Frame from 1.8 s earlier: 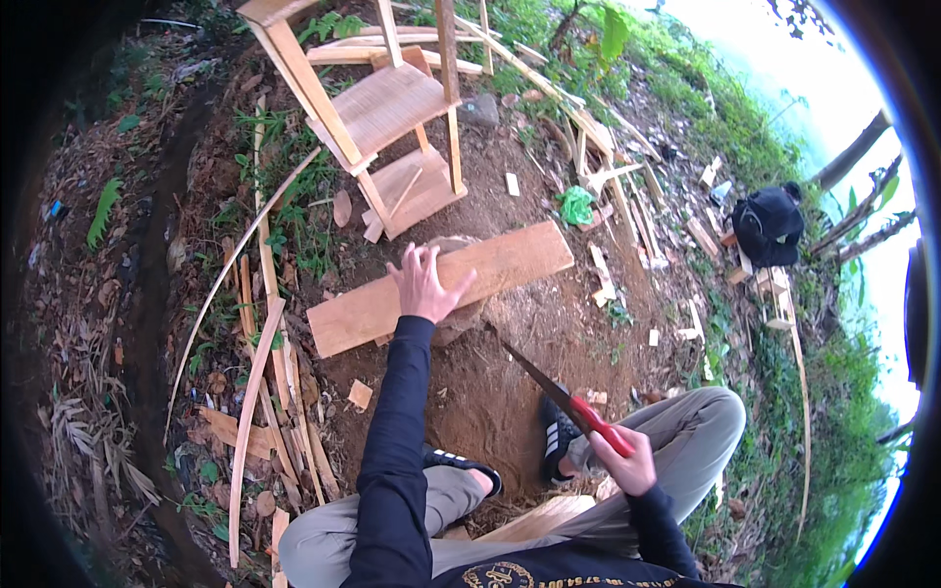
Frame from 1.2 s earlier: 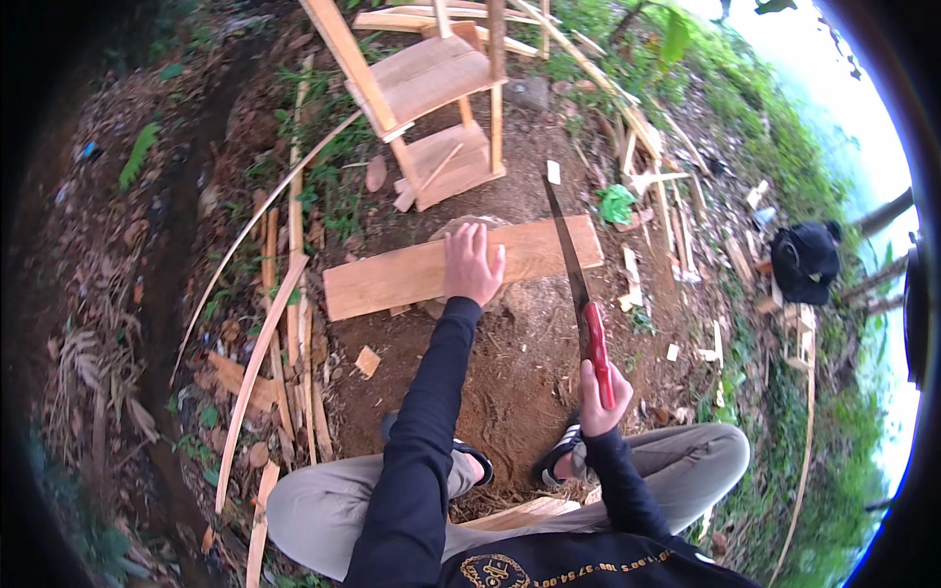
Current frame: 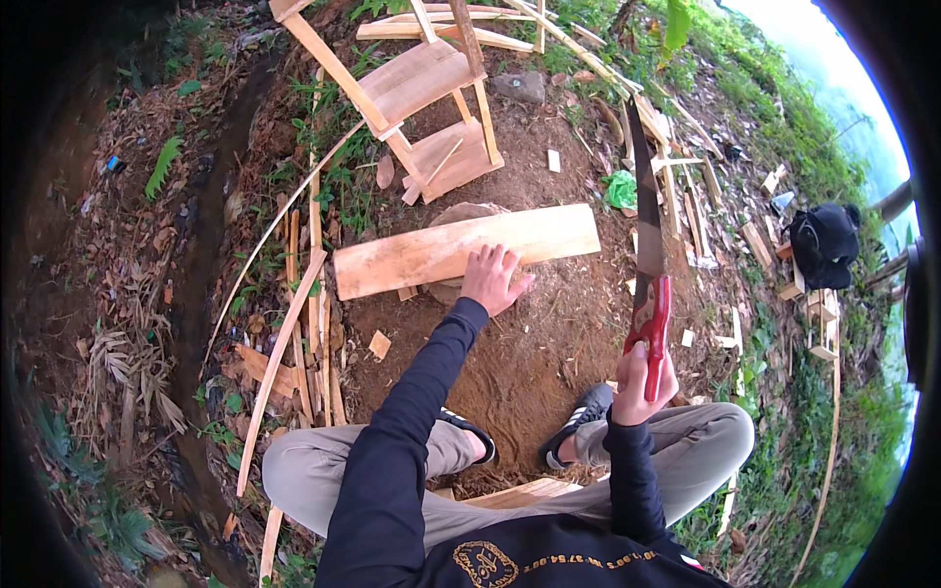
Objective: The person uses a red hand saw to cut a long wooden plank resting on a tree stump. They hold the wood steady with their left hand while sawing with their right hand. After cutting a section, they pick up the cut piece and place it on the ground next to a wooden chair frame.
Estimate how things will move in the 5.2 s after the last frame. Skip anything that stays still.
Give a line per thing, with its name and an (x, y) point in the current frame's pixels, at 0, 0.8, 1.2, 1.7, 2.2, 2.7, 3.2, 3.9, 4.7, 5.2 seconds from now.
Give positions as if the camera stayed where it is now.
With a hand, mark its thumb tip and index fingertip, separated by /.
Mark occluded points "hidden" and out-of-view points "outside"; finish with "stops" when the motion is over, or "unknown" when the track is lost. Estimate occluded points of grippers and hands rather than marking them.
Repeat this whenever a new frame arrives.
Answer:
long wooden plank: (468, 248) (476, 242) (474, 244) (478, 241) (452, 252) (445, 249) (430, 150) (428, 268) (439, 269) (452, 255)
red-handled hand saw: (650, 257) (555, 286) (543, 287) (574, 276) (614, 273) (628, 267) (702, 282) (683, 285) (651, 279) (621, 273)
left hand: (529, 278)/(513, 254) (490, 230)/(474, 215) (490, 219)/(477, 208) (515, 251)/(486, 205) (485, 274)/(462, 217) (532, 255)/(508, 188) (260, 171)/(270, 171) (309, 292)/(325, 294) (458, 294)/(431, 239) (470, 279)/(435, 230)
right hand: (637, 347)/(632, 348) (556, 359)/(562, 369) (549, 356)/(562, 374) (583, 339)/(581, 352) (614, 337)/(612, 345) (638, 335)/(632, 349) (686, 330)/(682, 332) (668, 337)/(664, 338) (650, 337)/(646, 344) (625, 339)/(619, 349)

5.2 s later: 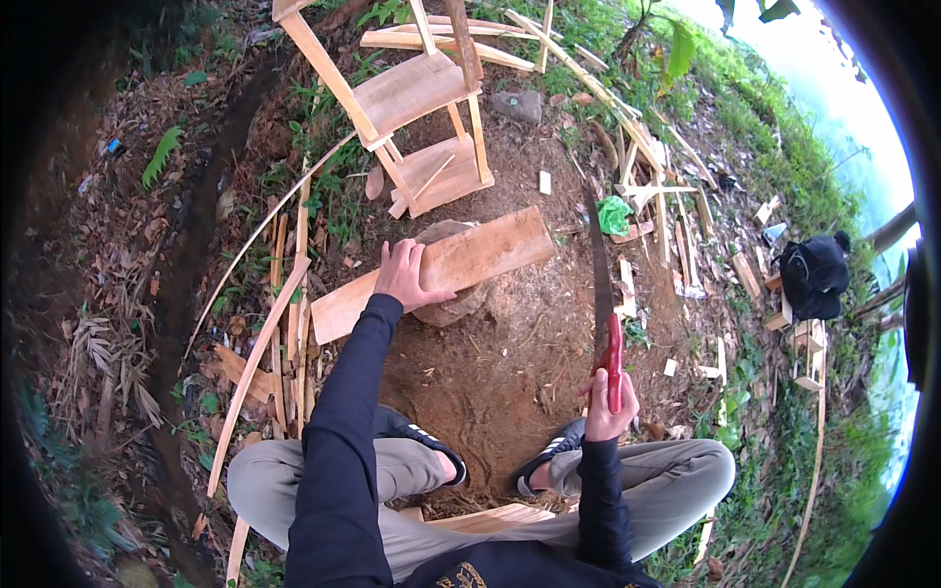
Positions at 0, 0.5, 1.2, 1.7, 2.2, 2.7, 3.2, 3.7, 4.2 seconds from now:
red-handled hand saw: (604, 301) (547, 312) (494, 312) (498, 312) (503, 290) (513, 313) stops
left hand: (450, 297)/(418, 245) (471, 274)/(444, 228) (463, 241)/(455, 228) (469, 237)/(463, 231) (461, 240)/(455, 230) (464, 245)/(459, 232) (471, 249)/(463, 231) stops
right hand: (604, 369)/(598, 379) (553, 379)/(554, 395) (484, 380)/(493, 393) (486, 384)/(496, 397) (482, 363)/(501, 374) (505, 376)/(512, 391) (499, 373)/(508, 385) stops

